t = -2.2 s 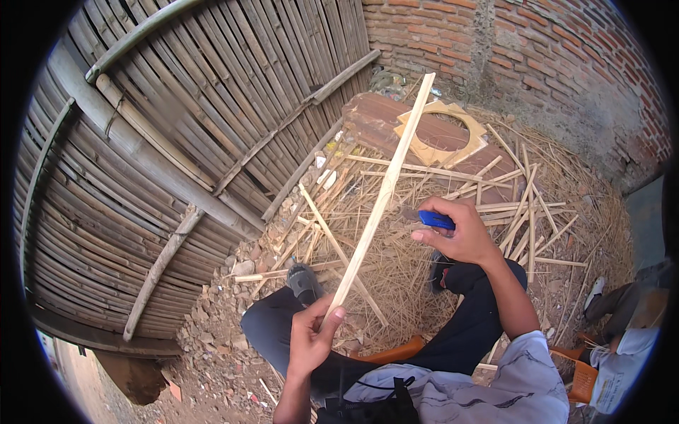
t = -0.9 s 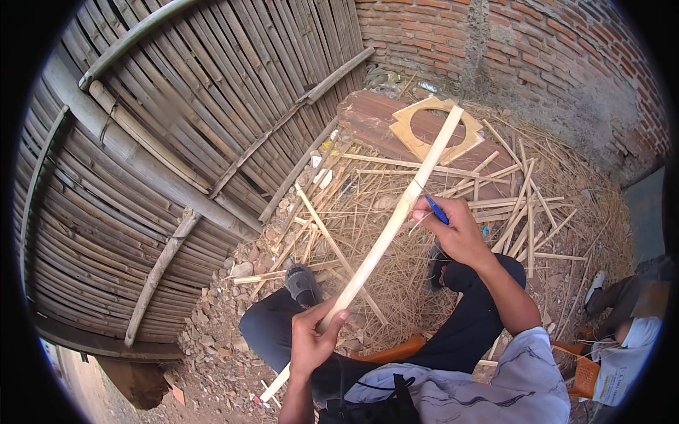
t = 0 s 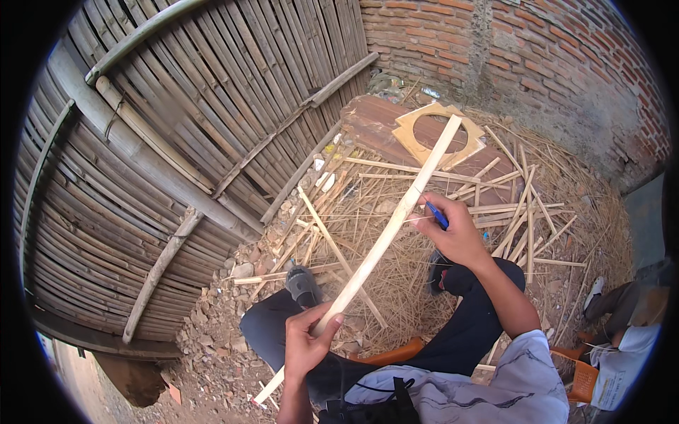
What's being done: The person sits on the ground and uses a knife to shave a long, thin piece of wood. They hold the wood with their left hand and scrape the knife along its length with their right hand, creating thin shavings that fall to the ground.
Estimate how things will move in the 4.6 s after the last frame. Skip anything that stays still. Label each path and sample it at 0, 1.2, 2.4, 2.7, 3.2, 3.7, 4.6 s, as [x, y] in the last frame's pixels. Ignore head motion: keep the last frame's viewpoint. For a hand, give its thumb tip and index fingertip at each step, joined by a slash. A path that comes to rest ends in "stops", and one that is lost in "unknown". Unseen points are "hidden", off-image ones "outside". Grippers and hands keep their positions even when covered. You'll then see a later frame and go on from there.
long flat bamboo strip: [378, 250] [355, 239] [381, 231] [387, 231] [386, 234] [391, 240] [393, 240]
blue-handled knife: [435, 212] [425, 212] [402, 247] [393, 253] [397, 244] [412, 228] [417, 222]
left hand: [340, 317]/[336, 304] [329, 312]/[325, 301] [353, 292]/[358, 280] [360, 295]/[357, 277] [360, 301]/[356, 284] [357, 308]/[357, 291] [352, 313]/[356, 296]
right hand: [412, 218]/[412, 209] [426, 222]/[411, 194] [396, 257]/[406, 240] [387, 267]/[395, 249] [393, 254]/[404, 237] [404, 238]/[418, 224] [409, 231]/[424, 217]

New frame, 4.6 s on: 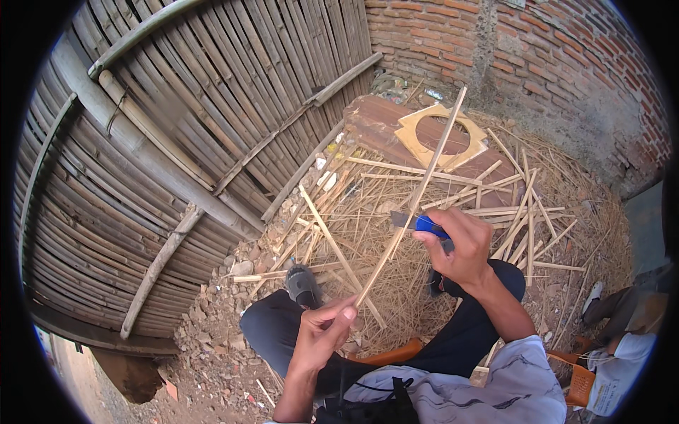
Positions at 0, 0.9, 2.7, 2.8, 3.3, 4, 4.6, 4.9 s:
long flat bamboo strip: [396, 241] [382, 237] [385, 242] [385, 242] [379, 250] [385, 255] [379, 259] [376, 261]
blue-handled knife: [421, 223] [449, 200] [410, 226] [409, 226] [461, 173] [434, 208] [394, 256] [408, 232]
left hand: [354, 313]/[357, 295] [346, 311]/[347, 295] [347, 313]/[356, 300] [347, 313]/[356, 300] [340, 322]/[341, 308] [379, 291]/[366, 262] [370, 284]/[366, 263] [365, 285]/[370, 272]
right hand: [413, 231]/[428, 217] [421, 212]/[424, 196] [405, 242]/[414, 223] [406, 241]/[415, 222] [460, 179]/[457, 176] [404, 226]/[405, 224] [389, 269]/[396, 246] [411, 232]/[417, 212]

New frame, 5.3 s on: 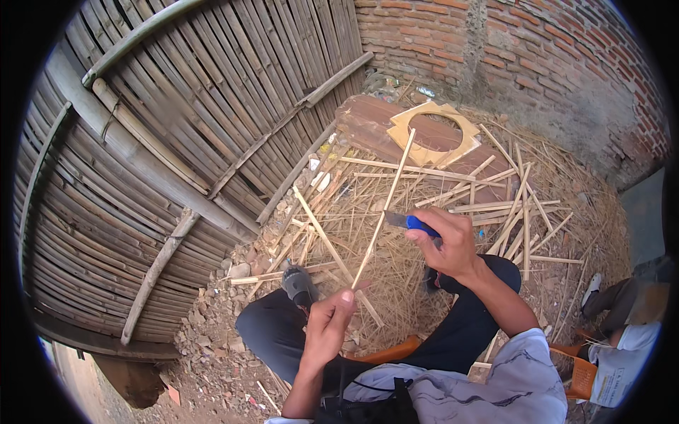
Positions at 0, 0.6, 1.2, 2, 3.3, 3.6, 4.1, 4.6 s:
long flat bamboo strip: [362, 268] [367, 269] [358, 269] [370, 293] [346, 278] [364, 268] [364, 267] [350, 276]
blue-handled knife: [413, 223] [388, 247] [404, 232] [462, 171] [409, 233] [384, 259] [385, 252] [412, 234]
left hand: [350, 292]/[364, 286] [362, 286]/[371, 274] [352, 295]/[354, 277] [359, 309]/[361, 293] [343, 301]/[342, 281] [360, 293]/[354, 271] [361, 290]/[356, 270] [344, 300]/[351, 286]
right hand: [407, 231]/[413, 213] [383, 258]/[389, 237] [397, 244]/[404, 226] [444, 183]/[451, 177] [402, 240]/[410, 222] [378, 272]/[385, 252] [380, 263]/[388, 246] [404, 243]/[411, 225]

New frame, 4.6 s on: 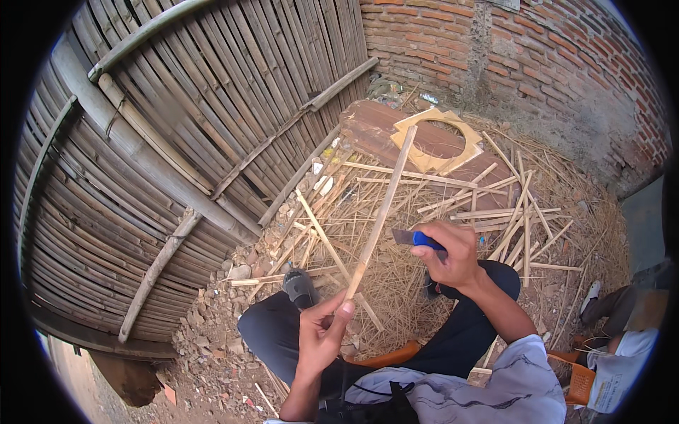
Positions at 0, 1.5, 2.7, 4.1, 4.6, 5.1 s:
long flat bamboo strip: [355, 280] [370, 274] [371, 282] [363, 295] [356, 289] [362, 284]
blue-handled knife: [418, 238] [390, 259] [424, 230] [438, 199] [416, 237] [387, 268]
left hand: [349, 303]/[356, 289] [364, 295]/[372, 281] [361, 291]/[377, 287] [362, 298]/[359, 281] [361, 295]/[354, 276] [368, 291]/[356, 270]
right hand: [409, 248]/[417, 230] [384, 271]/[392, 252] [396, 241]/[393, 233] [427, 207]/[435, 199] [408, 246]/[415, 232] [382, 280]/[389, 261]

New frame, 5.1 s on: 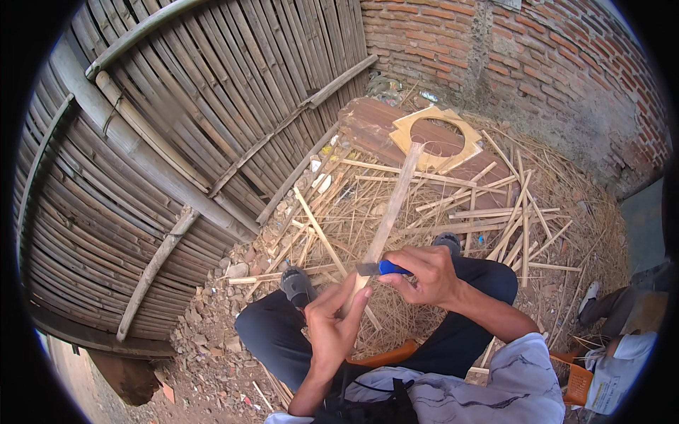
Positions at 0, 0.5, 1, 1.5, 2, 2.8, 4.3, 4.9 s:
long flat bamboo strip: [360, 284] [345, 312] [358, 289] [356, 308] [351, 291] [359, 288] [357, 301] [341, 299]
blue-handled knife: [385, 268] [468, 185] [380, 264] [439, 190] [380, 267] [378, 266] [424, 214] [419, 220]
left hand: [366, 291]/[354, 270] [352, 314]/[349, 296] [361, 293]/[361, 278] [361, 311]/[357, 295] [358, 299]/[346, 280] [360, 293]/[360, 280] [361, 300]/[357, 275] [346, 300]/[360, 293]
right hand: [380, 280]/[388, 261] [449, 192]/[454, 189] [377, 275]/[382, 259] [430, 202]/[435, 195] [377, 277]/[383, 259] [375, 278]/[380, 260] [395, 230]/[398, 214] [404, 231]/[406, 218]

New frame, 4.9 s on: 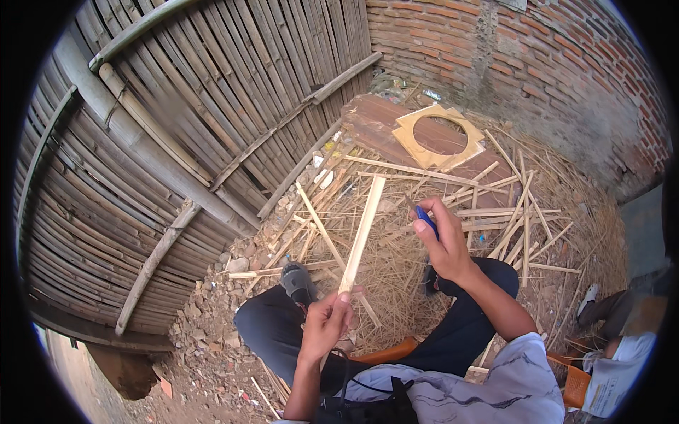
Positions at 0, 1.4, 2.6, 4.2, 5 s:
long flat bamboo strip: [343, 295] [355, 286] stops
blue-handled knife: [422, 216] [399, 225] [377, 263] stops
left hand: [347, 295]/[361, 289] [358, 290]/[360, 292] [364, 283]/[362, 271] [360, 282]/[359, 268] [358, 289]/[356, 274]
right hand: [407, 226]/[410, 214] [397, 236]/[404, 218] [377, 274]/[379, 255] stops

